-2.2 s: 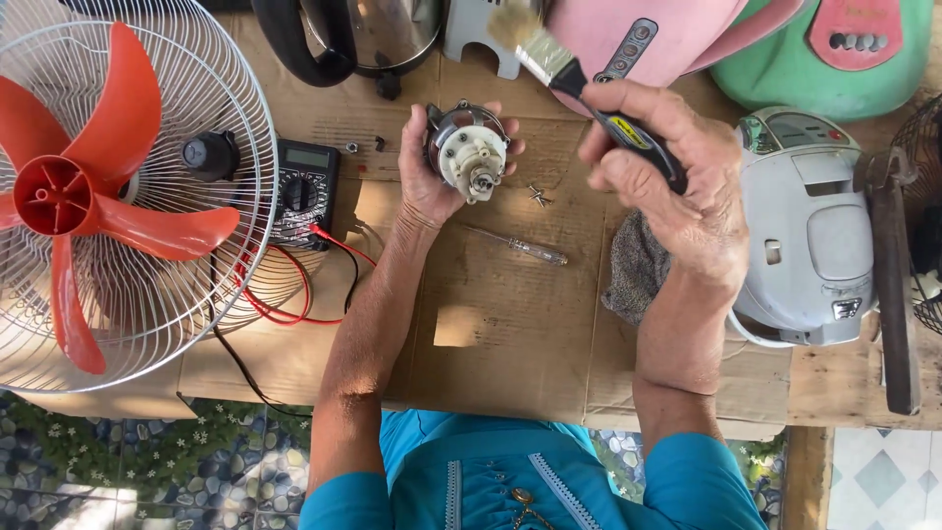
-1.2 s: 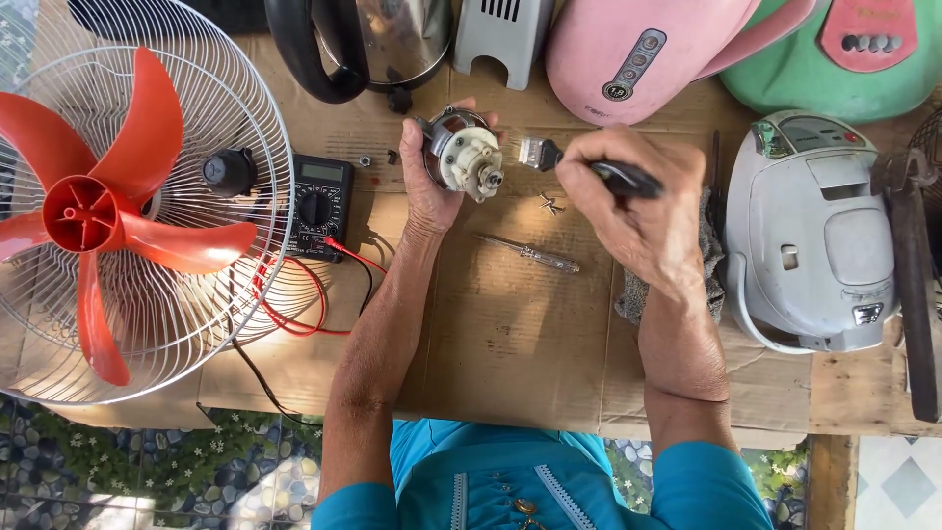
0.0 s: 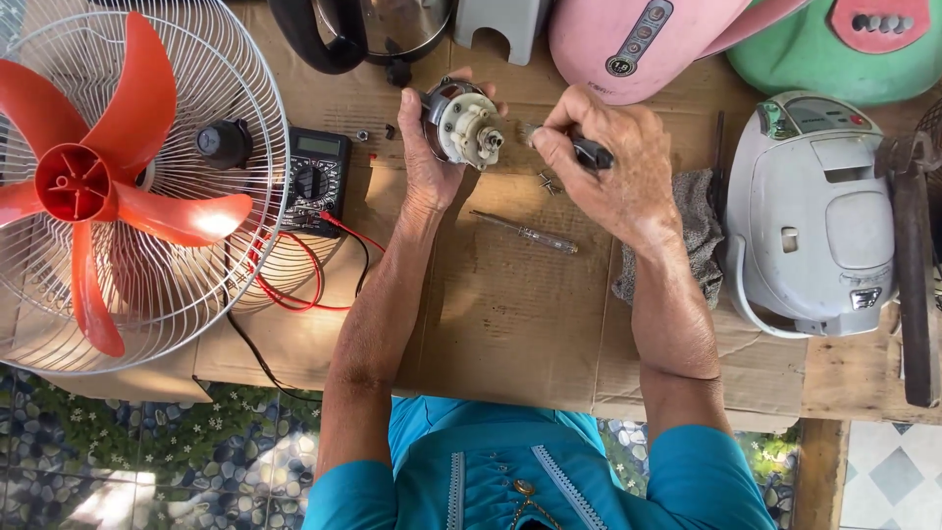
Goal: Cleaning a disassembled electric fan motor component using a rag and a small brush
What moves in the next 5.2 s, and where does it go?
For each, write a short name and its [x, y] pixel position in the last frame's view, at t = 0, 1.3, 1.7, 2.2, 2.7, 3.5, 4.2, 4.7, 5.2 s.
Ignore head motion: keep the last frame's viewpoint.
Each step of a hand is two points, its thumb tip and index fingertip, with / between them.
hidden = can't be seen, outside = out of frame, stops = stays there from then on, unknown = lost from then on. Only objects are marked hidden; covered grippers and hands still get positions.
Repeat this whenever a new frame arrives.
small black-handled paintbrush: [567, 146] [551, 163] [564, 163] [565, 163] [569, 169] [541, 171] [560, 172] [566, 177] [567, 164]
right hand: [543, 124]/[556, 141] [525, 144]/[546, 169] [530, 149]/[552, 169] [530, 148]/[555, 166] [539, 156]/[555, 177] [525, 157]/[547, 182] [537, 159]/[561, 175] [533, 152]/[558, 172] [535, 147]/[560, 168]

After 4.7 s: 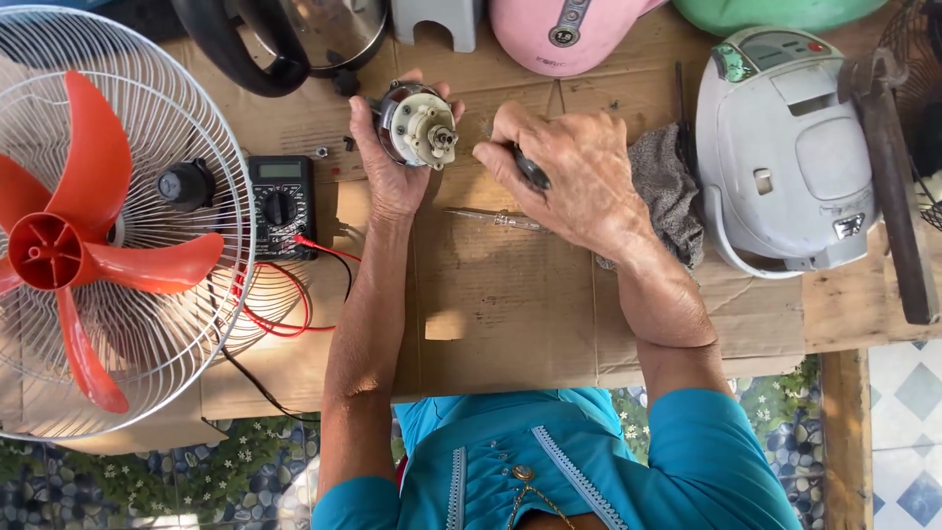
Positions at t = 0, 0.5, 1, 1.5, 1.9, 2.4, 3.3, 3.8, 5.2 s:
fan motor with white plastic gearbox: [417, 125] [419, 122] [418, 119] [418, 125] [419, 124] [442, 94] [459, 87] [466, 86] [467, 85]
small black-handled paintbrush: [518, 159] [517, 145] [483, 139] [506, 125] [492, 153] [540, 141] [560, 105] [582, 114] [564, 99]
left hand: [354, 101]/[422, 78] [355, 97]/[424, 76] [353, 97]/[422, 75] [353, 98]/[423, 79] [356, 98]/[426, 78] [378, 63]/[449, 50] [405, 46]/[466, 47] [410, 47]/[479, 39] [411, 47]/[479, 39]
right hand: [480, 139]/[510, 156] [481, 134]/[511, 151] [469, 151]/[462, 141] [485, 146]/[480, 124] [459, 177]/[482, 176] [511, 136]/[530, 144] [533, 97]/[559, 99] [541, 98]/[563, 118] [548, 80]/[565, 108]

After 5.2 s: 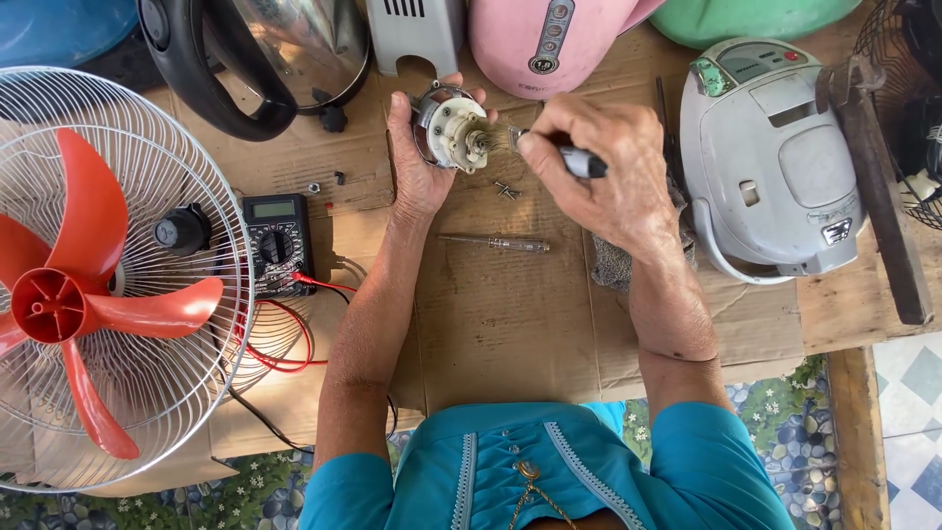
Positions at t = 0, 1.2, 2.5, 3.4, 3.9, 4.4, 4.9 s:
small black-handled paintbrush: [545, 149] [527, 170] [533, 169] [538, 180] [523, 164] [520, 151] [545, 139]
right hand: [527, 132]/[546, 157] [508, 166]/[528, 179] [509, 161]/[537, 179] [511, 159]/[531, 174] [497, 151]/[510, 157] [495, 144]/[509, 152] [519, 128]/[533, 141]

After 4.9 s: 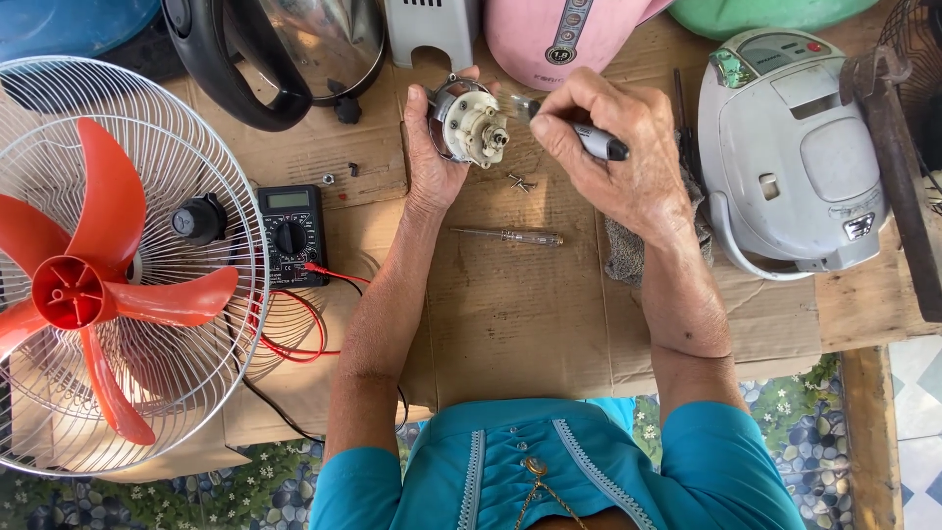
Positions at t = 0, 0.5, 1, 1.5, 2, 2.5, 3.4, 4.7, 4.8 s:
small black-handled paintbrush: [562, 127] [559, 125] [541, 154] [554, 182] [555, 180] [560, 186] [574, 193] [571, 144] [597, 132]
right hand: [537, 116]/[550, 129] [532, 120]/[542, 128] [517, 161]/[525, 161] [528, 191]/[533, 187] [531, 184]/[539, 178] [529, 193]/[539, 191] [537, 203]/[541, 194] [562, 174]/[535, 162] [573, 145]/[551, 144]

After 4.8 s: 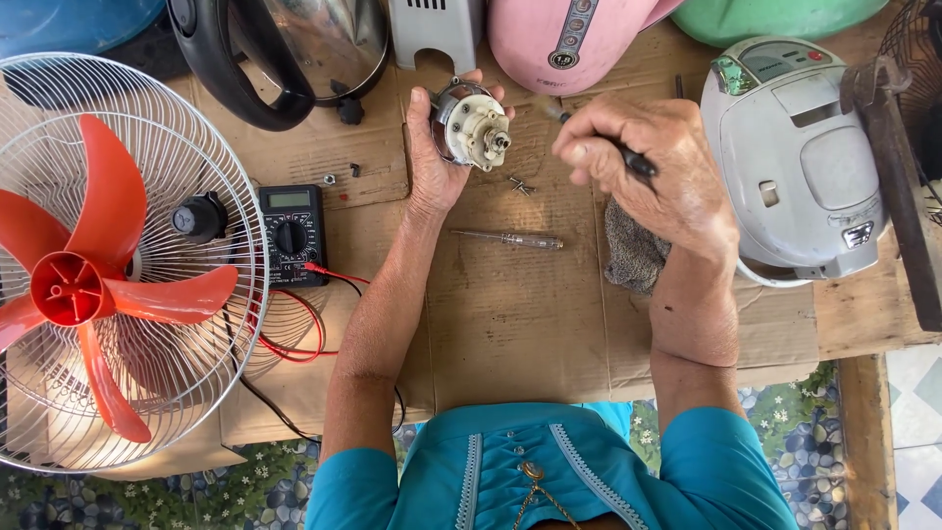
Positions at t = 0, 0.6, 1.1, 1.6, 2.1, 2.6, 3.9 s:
small black-handled paintbrush: [598, 138] [547, 164] [565, 149] [539, 172] [526, 140] [524, 129] [545, 129]
right hand: [573, 151]/[552, 149] [524, 179]/[508, 175] [533, 170]/[526, 153] [508, 207]/[508, 181] [531, 158]/[503, 140] [529, 128]/[520, 118] [536, 141]/[537, 122]

